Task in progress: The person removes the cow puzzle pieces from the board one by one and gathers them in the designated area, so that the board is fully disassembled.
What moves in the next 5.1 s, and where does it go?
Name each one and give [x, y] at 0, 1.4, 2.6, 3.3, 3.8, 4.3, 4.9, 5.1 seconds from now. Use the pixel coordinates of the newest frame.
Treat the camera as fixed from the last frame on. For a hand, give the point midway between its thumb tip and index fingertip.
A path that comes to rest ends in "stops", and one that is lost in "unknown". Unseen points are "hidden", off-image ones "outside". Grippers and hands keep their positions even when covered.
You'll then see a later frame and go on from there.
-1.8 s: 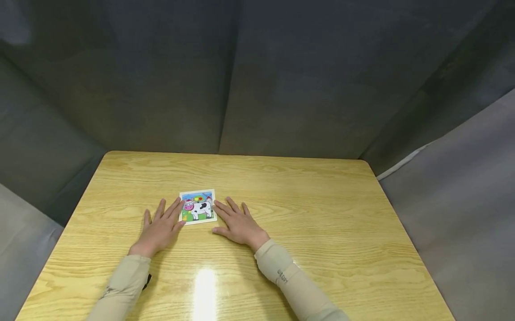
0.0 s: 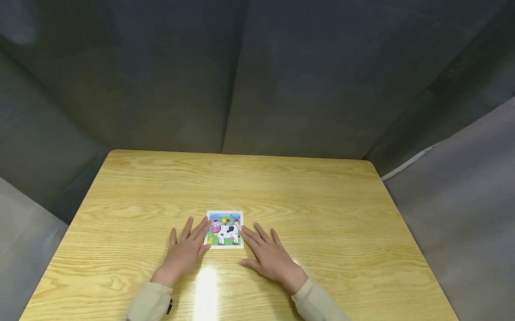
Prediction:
blue corner puzzle piece with red patch: hidden [228, 231] [227, 230] [225, 229] [228, 229] [228, 229] [250, 222] [260, 222]

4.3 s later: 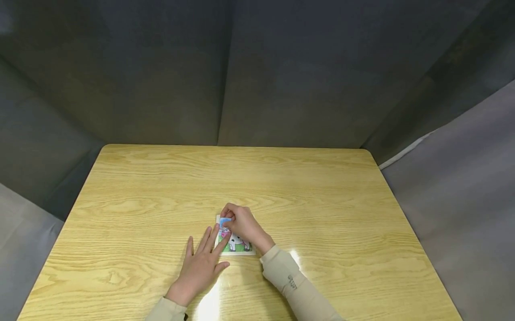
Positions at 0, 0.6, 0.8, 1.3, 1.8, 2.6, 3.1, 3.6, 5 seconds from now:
blue corner puzzle piece with red patch: [225, 222] [248, 215] [257, 214] [272, 218] stops
right hand: [232, 219] [252, 212] [262, 211] [276, 214] [278, 215] [251, 216] [241, 215] [243, 215] [239, 218]

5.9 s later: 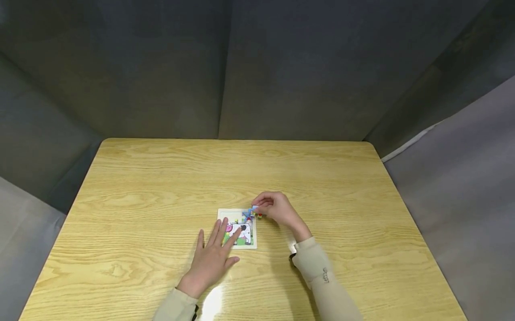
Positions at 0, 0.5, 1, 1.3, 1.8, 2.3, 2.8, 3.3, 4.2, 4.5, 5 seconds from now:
sky and sunflower puzzle piece: [255, 212] [288, 209] [289, 211] stops
blue corner puzzle piece with windmill: [247, 218] [247, 218] [247, 218] [247, 218] [247, 218] [247, 218] [247, 216] [245, 217] [246, 219] [247, 219] [273, 214]
right hand: [261, 207] [293, 205] [295, 208] [294, 208] [278, 205] [261, 210] [258, 213] [253, 217] [254, 221] [255, 219] [282, 212]

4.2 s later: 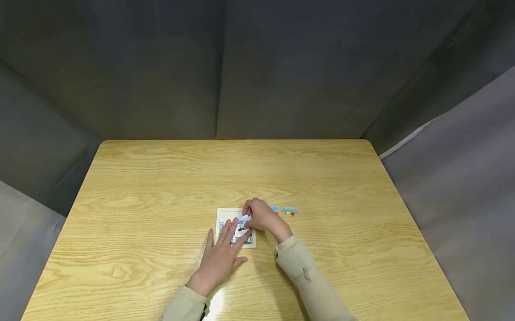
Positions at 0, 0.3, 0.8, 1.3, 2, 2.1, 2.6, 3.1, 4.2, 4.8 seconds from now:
blue corner puzzle piece with windmill: [245, 218] [245, 218] [271, 213] [310, 211] stops
right hand: [252, 220] [253, 218] [280, 210] [318, 207] [314, 209] [314, 209] [308, 205] [251, 211] [230, 220] [230, 223]

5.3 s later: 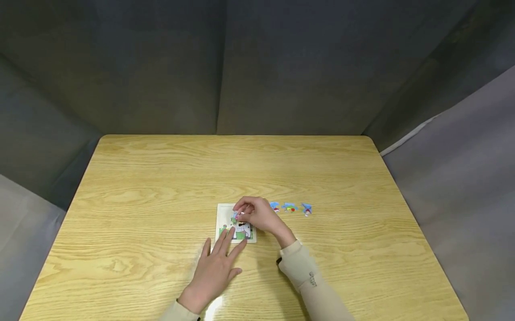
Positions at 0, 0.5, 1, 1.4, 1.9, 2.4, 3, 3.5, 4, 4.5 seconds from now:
pink cow snout puzzle piece: [237, 217] [271, 218] [276, 218] stops
right hand: [244, 213] [277, 214] [280, 215] [282, 218] [283, 219] [276, 216] [244, 211] [242, 212] [242, 213] [244, 216]

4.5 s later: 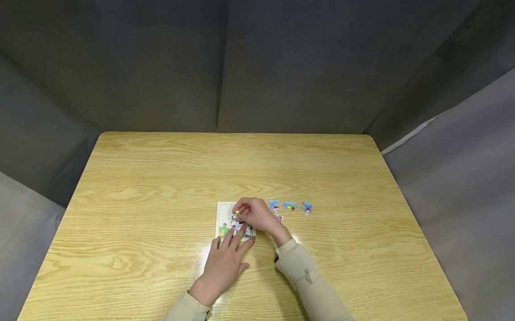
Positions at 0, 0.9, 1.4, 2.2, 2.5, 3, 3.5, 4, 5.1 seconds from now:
white cow body puzzle piece: [237, 218] [268, 215] [289, 220] [292, 223] stops
right hand: [244, 214] [274, 209] [296, 211] [298, 214] [296, 212] [268, 213] [256, 213] [254, 218] [261, 214]

